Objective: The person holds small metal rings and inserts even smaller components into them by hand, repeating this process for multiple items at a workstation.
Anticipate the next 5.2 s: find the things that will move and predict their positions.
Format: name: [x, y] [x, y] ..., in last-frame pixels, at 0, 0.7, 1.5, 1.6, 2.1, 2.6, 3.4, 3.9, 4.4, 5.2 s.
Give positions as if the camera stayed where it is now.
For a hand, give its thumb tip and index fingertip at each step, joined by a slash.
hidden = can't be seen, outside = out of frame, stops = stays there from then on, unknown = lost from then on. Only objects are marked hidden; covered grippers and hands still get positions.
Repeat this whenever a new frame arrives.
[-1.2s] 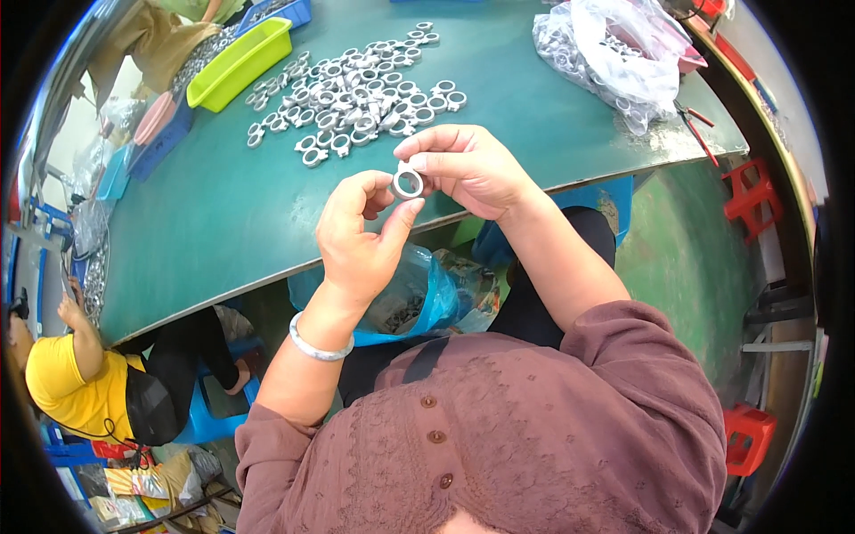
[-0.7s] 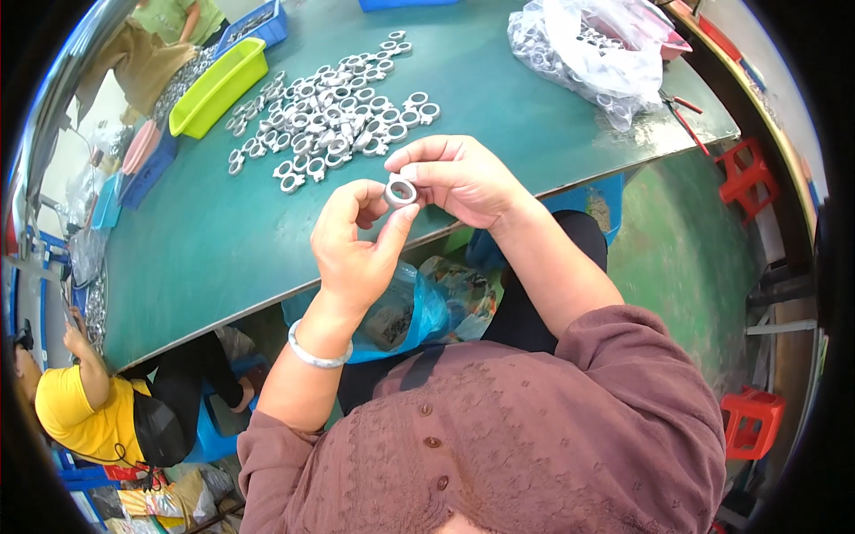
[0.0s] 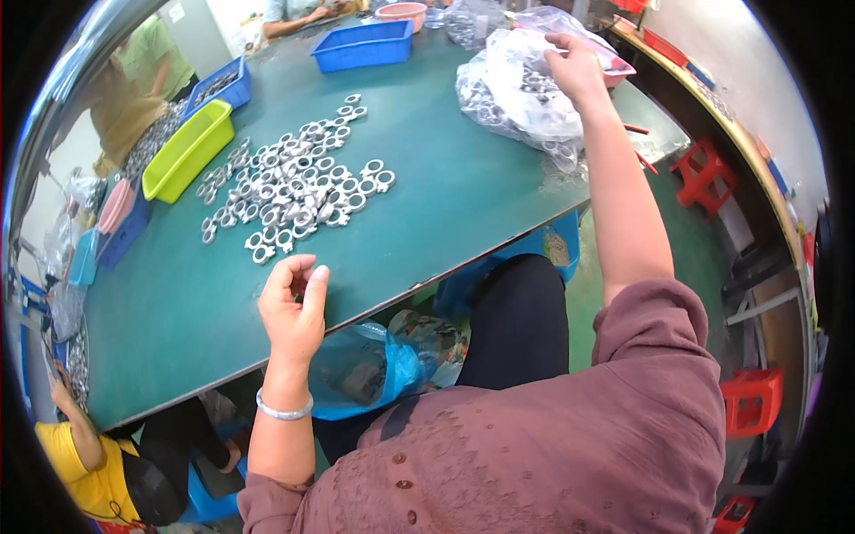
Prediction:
silver metal ring clamp: hidden [325, 214] [307, 268] [308, 267] [313, 276] [320, 270] [318, 269] [322, 273] [296, 261] [308, 286]
silver metal ring clamp: hidden hidden [328, 218] [328, 218] [328, 218] [328, 218] [328, 218] [328, 218] [335, 215] [332, 255]
left hand: [321, 270]/[312, 262] [309, 261]/[306, 249] [321, 281]/[309, 254] [323, 280]/[310, 258] [334, 285]/[309, 261] [335, 282]/[311, 257] [327, 281]/[298, 250] [333, 285]/[293, 251] [299, 266]/[294, 245] [340, 270]/[324, 236]
right hand: [547, 48]/[545, 35] [342, 225]/[333, 213] [324, 276]/[318, 265] [328, 272]/[322, 259] [333, 272]/[317, 257] [335, 258]/[325, 252] [342, 263]/[327, 254] [359, 225]/[342, 204] [366, 228]/[347, 213] [332, 246]/[338, 258]

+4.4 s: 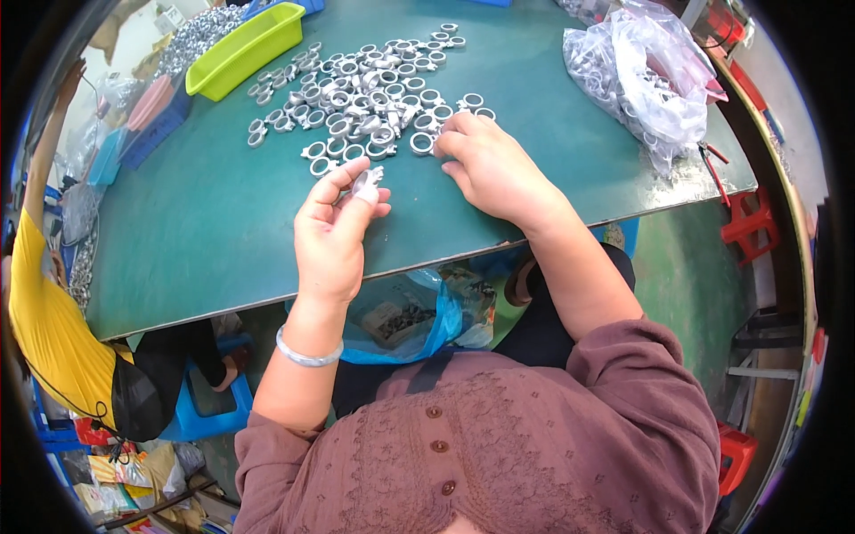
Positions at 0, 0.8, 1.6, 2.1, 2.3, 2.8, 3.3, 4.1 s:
silver metal ring clamp: [366, 183] [378, 216] [379, 225] [382, 226] stops
silver metal ring clamp: [422, 142] [424, 185] [421, 192] [426, 186] [424, 185] [425, 191] [427, 196] [426, 199]
left hand: [370, 190]/[366, 164] [418, 204]/[412, 161] [429, 211]/[409, 177] [427, 211]/[412, 168] [423, 206]/[418, 173] [428, 211]/[402, 163] [427, 215]/[411, 170] [428, 214]/[416, 177]
right hand: [451, 164]/[432, 143] [425, 174]/[424, 191] [441, 182]/[426, 186] [443, 172]/[429, 181] [443, 173]/[430, 180] [445, 188]/[424, 171] stops

